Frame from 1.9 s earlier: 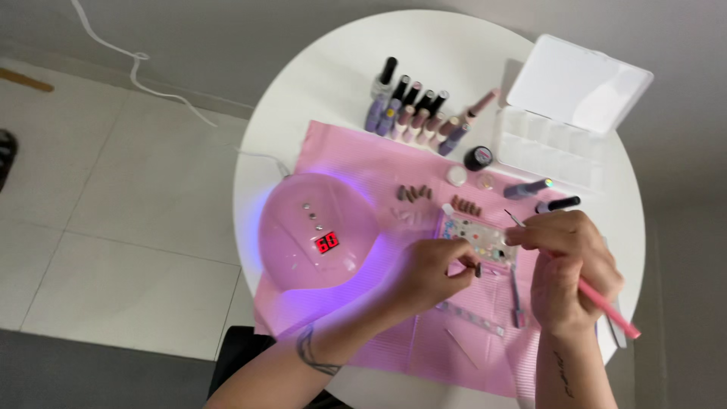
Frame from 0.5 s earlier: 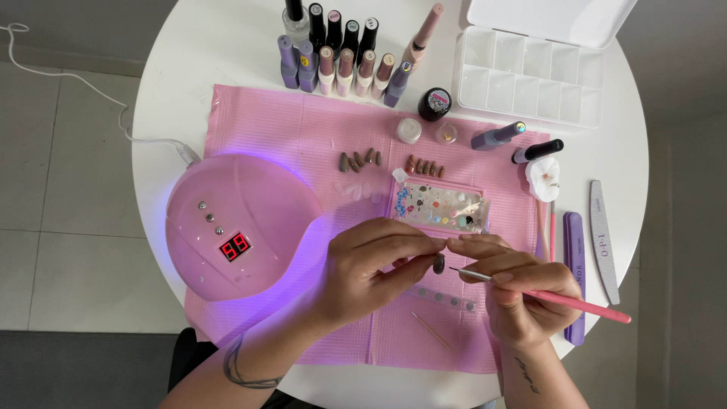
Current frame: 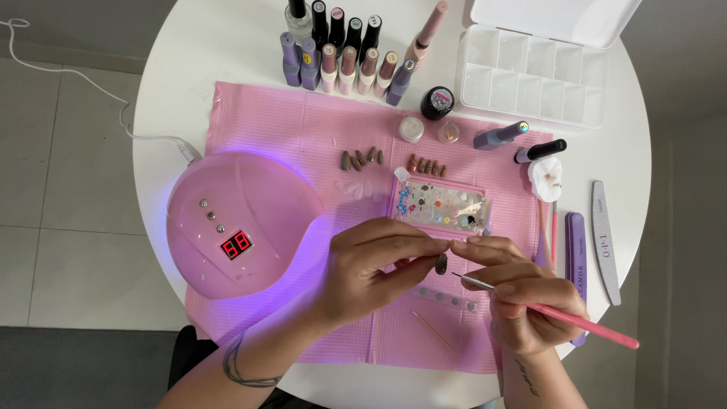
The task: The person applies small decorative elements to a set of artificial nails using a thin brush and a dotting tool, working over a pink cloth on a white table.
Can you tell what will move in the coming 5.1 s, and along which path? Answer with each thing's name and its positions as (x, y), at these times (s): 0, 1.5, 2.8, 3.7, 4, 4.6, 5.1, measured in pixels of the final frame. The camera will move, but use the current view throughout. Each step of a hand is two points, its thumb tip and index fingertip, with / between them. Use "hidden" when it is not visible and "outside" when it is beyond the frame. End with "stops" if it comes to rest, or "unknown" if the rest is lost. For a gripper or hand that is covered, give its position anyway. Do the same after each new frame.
right hand: (511, 308)/(506, 301) (493, 299)/(479, 292) (492, 291)/(490, 283) (496, 297)/(493, 292) (494, 299)/(491, 292) (501, 304)/(489, 299) (498, 306)/(490, 301)

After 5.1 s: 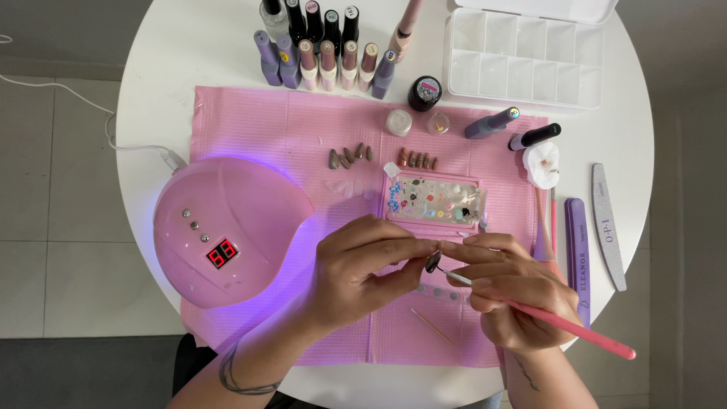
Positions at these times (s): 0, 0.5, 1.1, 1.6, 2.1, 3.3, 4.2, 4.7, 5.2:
thin pink nail art brush: (535, 311) (558, 292) (536, 307) (530, 311) (529, 312) (537, 308) (530, 322) stops
left hand: (425, 253)/(434, 243) (421, 261)/(435, 244) (435, 270)/(444, 257) (436, 270)/(444, 258) (436, 269)/(444, 259) (436, 268)/(445, 258) (429, 263)/(435, 255) stops
right hand: (488, 303)/(480, 297) (513, 287)/(510, 283) (489, 302)/(484, 292) (482, 302)/(479, 293) (482, 299)/(478, 293) (491, 298)/(489, 289) (490, 317)/(480, 304) (482, 310)/(474, 305) (481, 312)/(472, 305)

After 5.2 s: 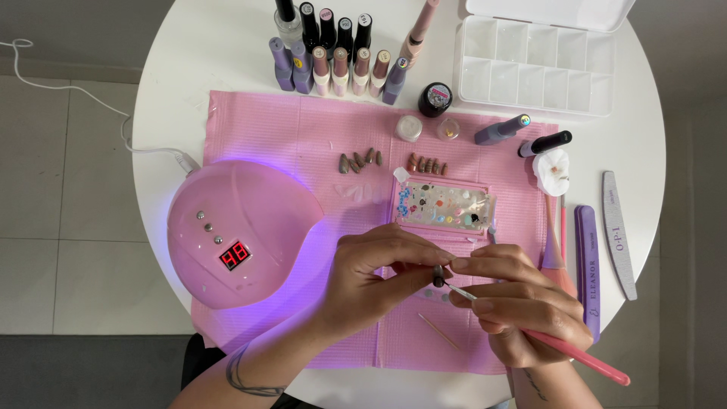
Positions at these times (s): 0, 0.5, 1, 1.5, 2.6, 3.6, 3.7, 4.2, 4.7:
thin pink nail art brush: (536, 333) (537, 334) (572, 212) (535, 207) (551, 317) (551, 317) (551, 317) (551, 320) (551, 324)
right hand: (492, 319)/(483, 312) (491, 320)/(482, 315) (533, 207)/(526, 224) (499, 206)/(496, 216) (507, 309)/(490, 302) (505, 311)/(487, 301) (507, 313)/(488, 303) (505, 313)/(486, 302) (506, 314)/(485, 308)

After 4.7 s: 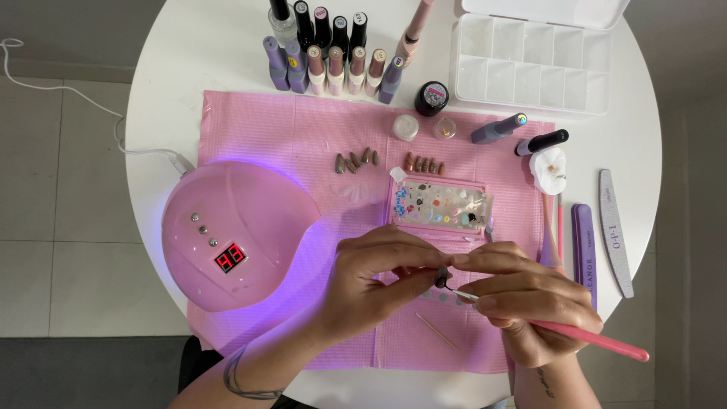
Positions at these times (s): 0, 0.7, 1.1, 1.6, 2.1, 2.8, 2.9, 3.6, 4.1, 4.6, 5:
thin pink nail art brush: (548, 324) (566, 300) (556, 305) (550, 308) (550, 308) (557, 305) (568, 301) (531, 346) (505, 353) stops
left hand: (437, 271)/(450, 261) (442, 273)/(451, 264) (442, 276)/(453, 265) (440, 276)/(453, 263) (440, 275)/(452, 263) (442, 278)/(454, 265) (441, 277)/(455, 265) (435, 262)/(437, 253) stops
right hand: (502, 315)/(482, 308) (521, 302)/(510, 300) (513, 311)/(490, 297) (509, 313)/(484, 297) (508, 312)/(485, 297) (511, 305)/(490, 294) (524, 300)/(509, 289) (492, 323)/(493, 314) (466, 314)/(467, 310) stops

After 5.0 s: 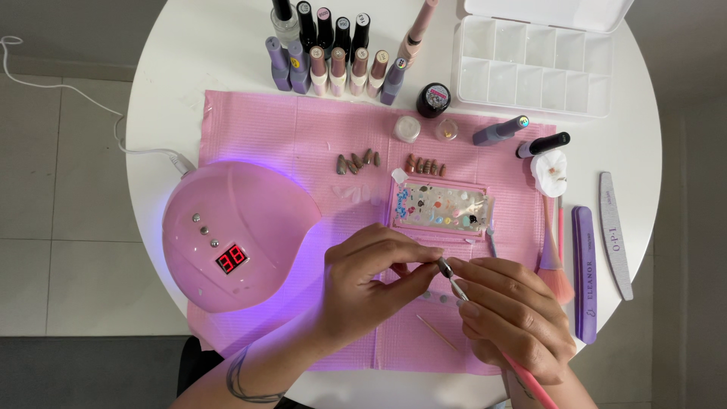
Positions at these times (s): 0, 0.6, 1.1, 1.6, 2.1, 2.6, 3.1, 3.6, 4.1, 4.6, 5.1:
thin pink nail art brush: (507, 356) (507, 356) (508, 358) (577, 282) (560, 290) (557, 292) (559, 290) (563, 290) (568, 292) (569, 294) (576, 297)
dark artificial nail tip on a holder: (444, 268) (443, 268) (444, 268) (454, 286) (458, 292) (458, 292) (457, 293) (458, 294) (459, 294) (458, 295) (454, 289)
left hand: (439, 264)/(438, 257) (438, 262)/(437, 258) (438, 262)/(437, 258) (448, 277)/(455, 270) (446, 277)/(452, 277) (445, 276)/(452, 279) (446, 276)/(452, 280) (448, 278)/(451, 281) (449, 281)/(453, 282) stops
right hand: (466, 314)/(469, 311) (469, 320)/(469, 312) (474, 322)/(469, 315) (542, 286)/(523, 286) (515, 298)/(498, 299) (506, 301)/(488, 302) (512, 299)/(492, 298) (514, 295)/(494, 299) (517, 297)/(499, 298) (520, 298)/(500, 299) (533, 302)/(506, 303)

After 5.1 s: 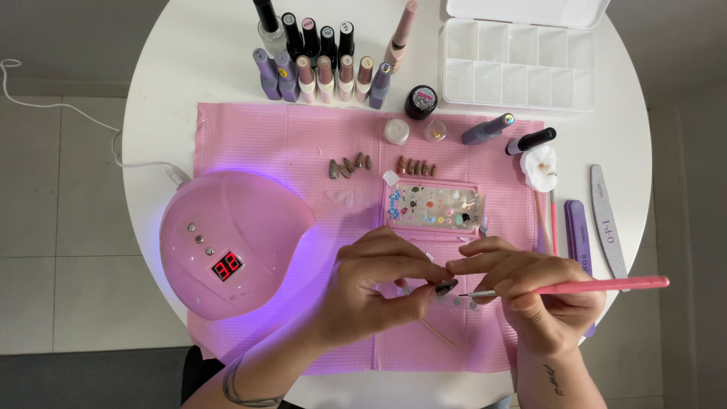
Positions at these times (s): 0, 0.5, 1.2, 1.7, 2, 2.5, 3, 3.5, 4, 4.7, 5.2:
thin pink nail art brush: (562, 289) (551, 321) (554, 318) (556, 316) (559, 315) (562, 314) (563, 317) (558, 324) (561, 325) (560, 324) (565, 337)
right hand: (521, 295)/(496, 298) (498, 318)/(496, 308) (498, 315)/(496, 305) (499, 308)/(495, 297) (501, 305)/(496, 296) (505, 304)/(501, 295) (507, 308)/(501, 298) (499, 312)/(498, 303) (505, 312)/(501, 303) (501, 310)/(497, 301) (520, 328)/(507, 313)

